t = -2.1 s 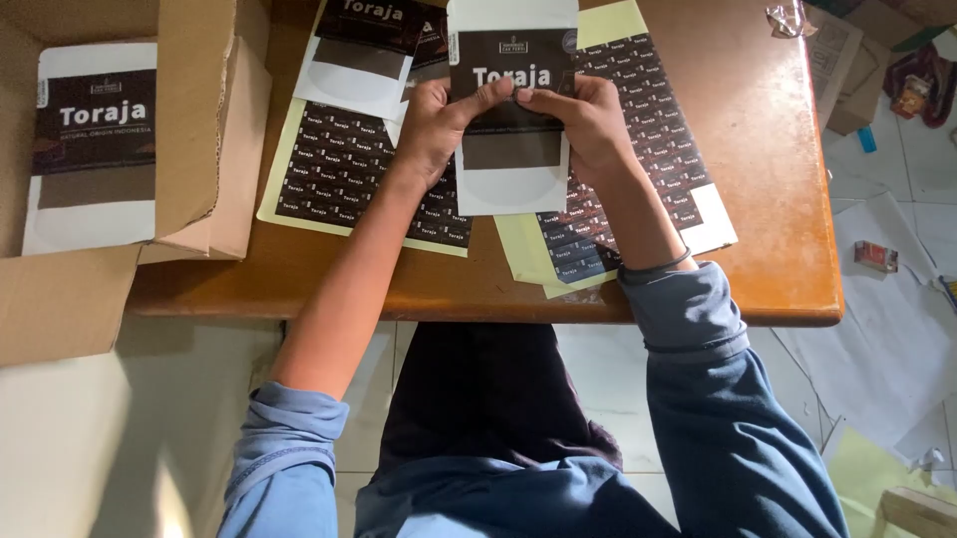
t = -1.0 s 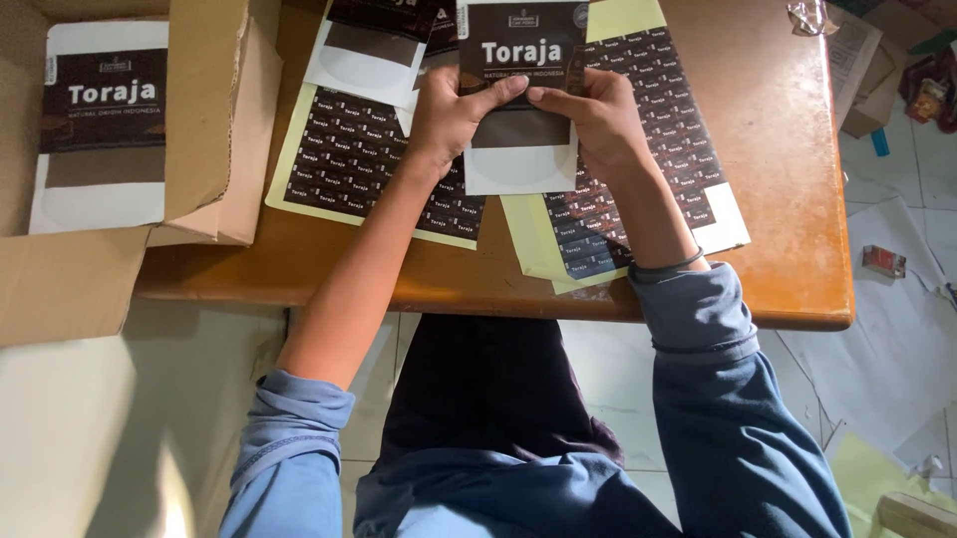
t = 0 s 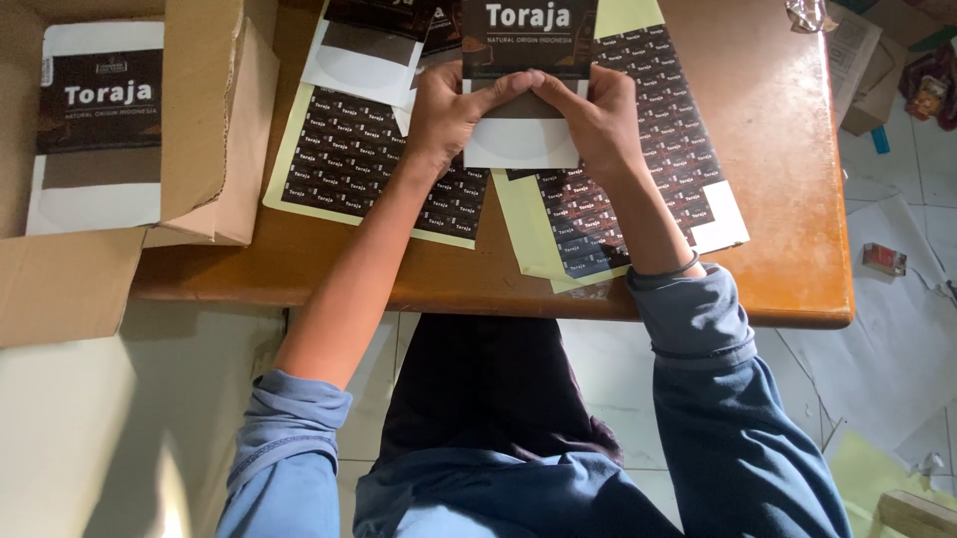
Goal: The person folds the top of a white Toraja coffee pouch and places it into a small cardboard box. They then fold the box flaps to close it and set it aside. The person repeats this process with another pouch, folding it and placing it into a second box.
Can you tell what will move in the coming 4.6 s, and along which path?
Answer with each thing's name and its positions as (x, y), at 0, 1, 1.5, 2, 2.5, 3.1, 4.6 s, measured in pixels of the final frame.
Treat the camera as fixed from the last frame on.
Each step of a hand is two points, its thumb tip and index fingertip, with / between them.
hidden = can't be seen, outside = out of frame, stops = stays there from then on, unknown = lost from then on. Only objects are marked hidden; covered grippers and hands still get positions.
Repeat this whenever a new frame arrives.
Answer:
white Toraja coffee pouch: (526, 48) (524, 38) (529, 29) (530, 26) (526, 23) (535, 5) (530, 29)
left hand: (527, 82)/(522, 73) (521, 79)/(513, 86) (499, 58)/(491, 95) (488, 47)/(463, 98) (504, 56)/(494, 93) (505, 55)/(516, 65) (518, 132)/(499, 104)
right hand: (534, 78)/(537, 82) (543, 82)/(540, 78) (539, 77)/(545, 85) (574, 52)/(549, 58) (543, 75)/(542, 78) (542, 75)/(543, 72) (551, 124)/(551, 97)

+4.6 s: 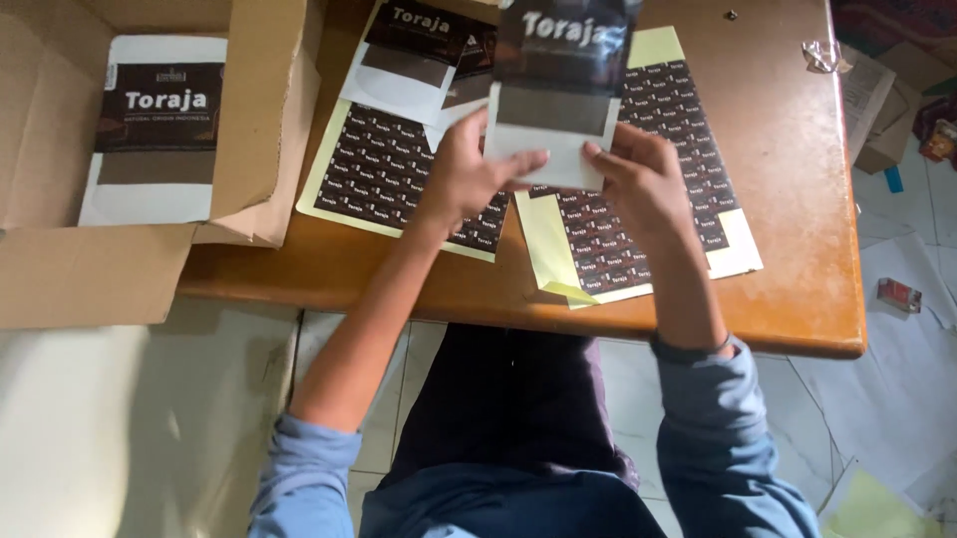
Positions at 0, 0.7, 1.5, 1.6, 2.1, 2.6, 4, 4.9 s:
white Toraja coffee pouch: (559, 63) (557, 175) (553, 179) (548, 187) (554, 181) (542, 151) (560, 152) (550, 179)
left hand: (544, 156)/(526, 129) (504, 247)/(445, 182) (437, 169)/(391, 136) (471, 153)/(401, 102) (492, 245)/(408, 193) (539, 236)/(526, 242) (537, 229)/(532, 234) (550, 237)/(535, 222)
right hand: (575, 150)/(575, 125) (586, 255)/(587, 230) (589, 257)/(584, 235) (588, 261)/(587, 245) (593, 261)/(590, 238) (570, 232)/(573, 210) (583, 227)/(584, 215) (550, 228)/(566, 232)

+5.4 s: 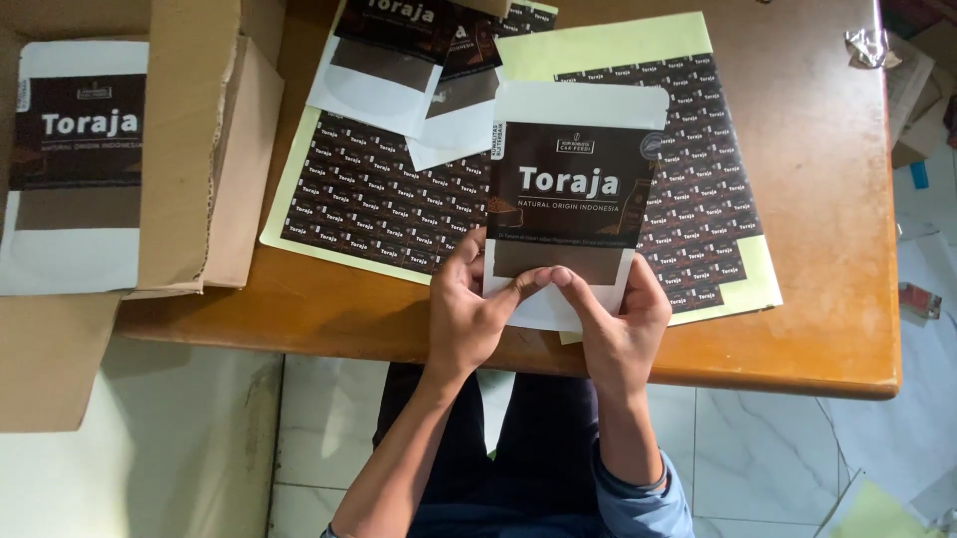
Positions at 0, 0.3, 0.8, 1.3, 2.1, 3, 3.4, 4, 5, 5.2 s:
white Toraja coffee pouch: (567, 205) (571, 202) (573, 196) (540, 170) (551, 163) (560, 165) (558, 165) (556, 171) (554, 187) (554, 186)
left hand: (555, 276)/(520, 241) (530, 258)/(524, 261) (509, 248)/(489, 213) (535, 318)/(542, 261) (557, 284)/(533, 255) (558, 278)/(532, 259) (519, 258)/(521, 250) (544, 265)/(530, 259) (552, 264)/(529, 283) (516, 258)/(511, 296)
right hand: (556, 269)/(579, 262) (592, 263)/(587, 267) (614, 272)/(600, 275) (528, 284)/(537, 239) (569, 266)/(596, 225) (557, 264)/(571, 253) (609, 262)/(589, 260) (601, 262)/(584, 260) (587, 268)/(583, 265) (585, 266)/(581, 264)

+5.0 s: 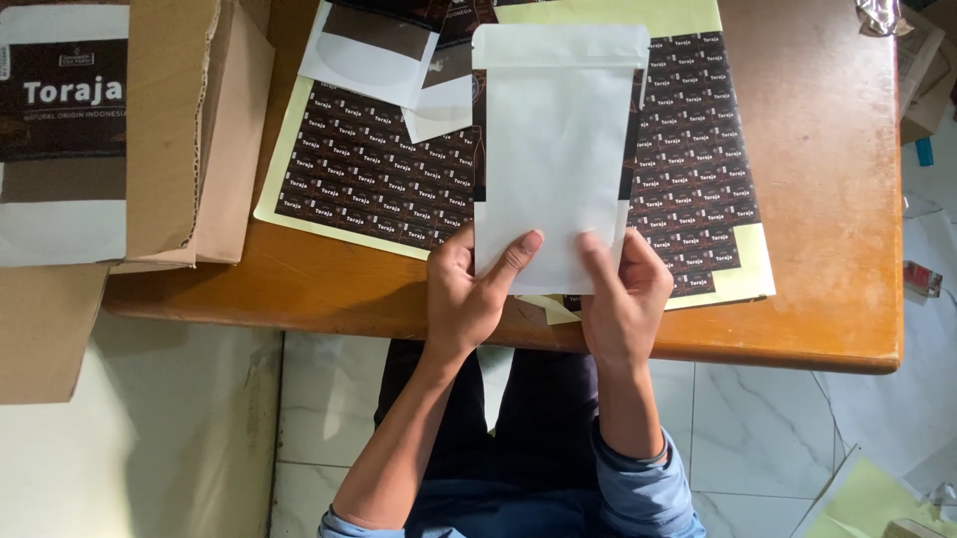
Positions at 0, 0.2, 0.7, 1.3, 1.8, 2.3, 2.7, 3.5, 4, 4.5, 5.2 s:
white Toraja coffee pouch: (555, 158) (555, 158) (554, 166) (554, 175) (567, 165) (560, 160) (566, 141) (552, 134) (553, 125) (551, 124) (553, 152)
left hand: (553, 235)/(529, 256) (515, 231)/(511, 271) (518, 232)/(508, 279) (486, 225)/(491, 274) (495, 230)/(505, 275) (547, 243)/(525, 258) (562, 255)/(525, 207) (555, 249)/(523, 216) (496, 215)/(515, 219) (555, 254)/(527, 225) (557, 242)/(528, 246)
right hand: (587, 243)/(584, 241) (585, 241)/(582, 239) (567, 254)/(579, 248) (577, 255)/(586, 248) (600, 244)/(591, 242) (569, 245)/(580, 233) (576, 241)/(578, 236) (572, 249)/(579, 228) (592, 242)/(591, 225) (597, 243)/(587, 234) (600, 246)/(589, 237)

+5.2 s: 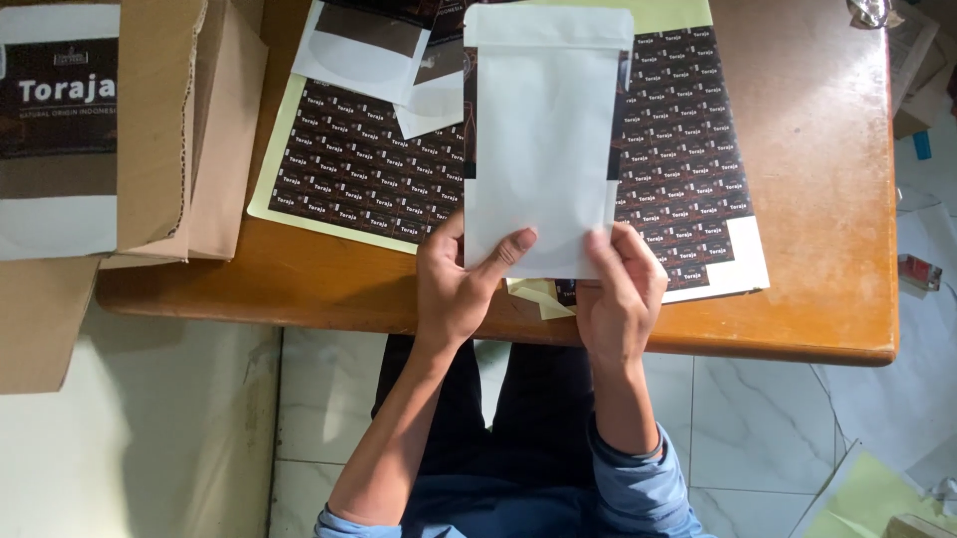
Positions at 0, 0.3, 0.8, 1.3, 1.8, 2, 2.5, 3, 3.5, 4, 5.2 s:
white Toraja coffee pouch: (543, 142) (562, 151) (543, 165) (539, 179) (532, 207) (532, 211) (528, 235) (524, 248) (526, 266) (526, 268) (532, 271)
left hand: (546, 230)/(519, 236) (505, 227)/(503, 264) (547, 240)/(526, 225) (516, 229)/(497, 260) (529, 235)/(510, 226) (499, 219)/(496, 247) (540, 223)/(509, 246) (543, 222)/(517, 227) (548, 254)/(514, 216) (543, 225)/(518, 232) (504, 193)/(503, 197)
right hand: (591, 236)/(581, 227) (582, 231)/(585, 212) (557, 239)/(584, 213) (546, 242)/(579, 217) (560, 241)/(581, 210) (575, 240)/(584, 224) (537, 254)/(567, 217) (571, 247)/(577, 243) (567, 244)/(574, 248) (570, 241)/(571, 243) (570, 236)/(573, 244)

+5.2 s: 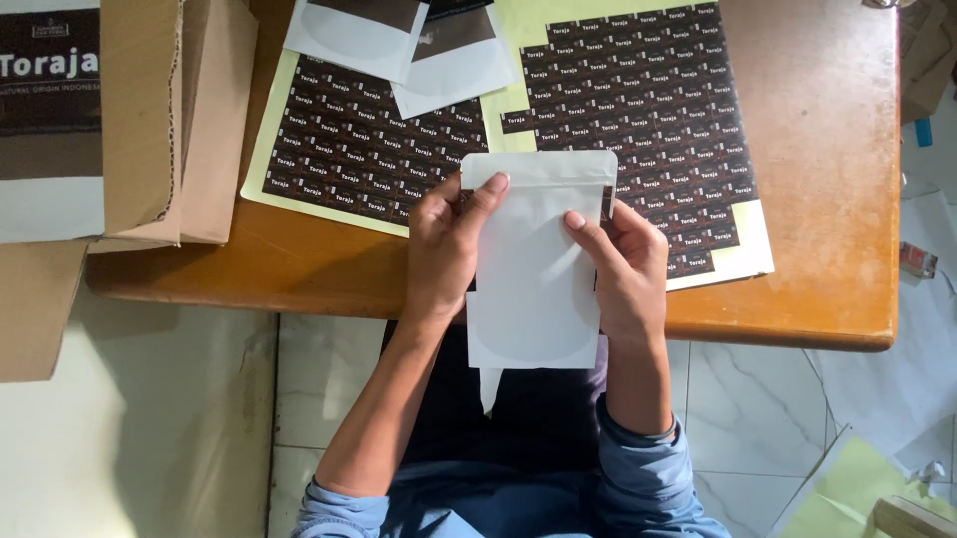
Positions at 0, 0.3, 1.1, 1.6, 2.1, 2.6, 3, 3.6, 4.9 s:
white Toraja coffee pouch: (535, 259) (553, 241) (567, 232) (566, 233) (534, 256) (534, 251) (529, 252) (536, 243) (559, 218)
left hand: (509, 178)/(507, 182) (490, 210)/(494, 202) (482, 265)/(483, 242) (483, 266)/(480, 254) (540, 171)/(524, 191) (547, 180)/(529, 195) (523, 180)/(492, 226) (486, 157)/(473, 227) (506, 175)/(495, 233)
right hand: (574, 223)/(577, 231) (596, 207)/(595, 212) (615, 210)/(611, 211) (615, 212)/(613, 211) (565, 209)/(569, 211) (555, 177)/(565, 181) (547, 183)/(561, 189) (617, 177)/(591, 205) (615, 184)/(615, 194)

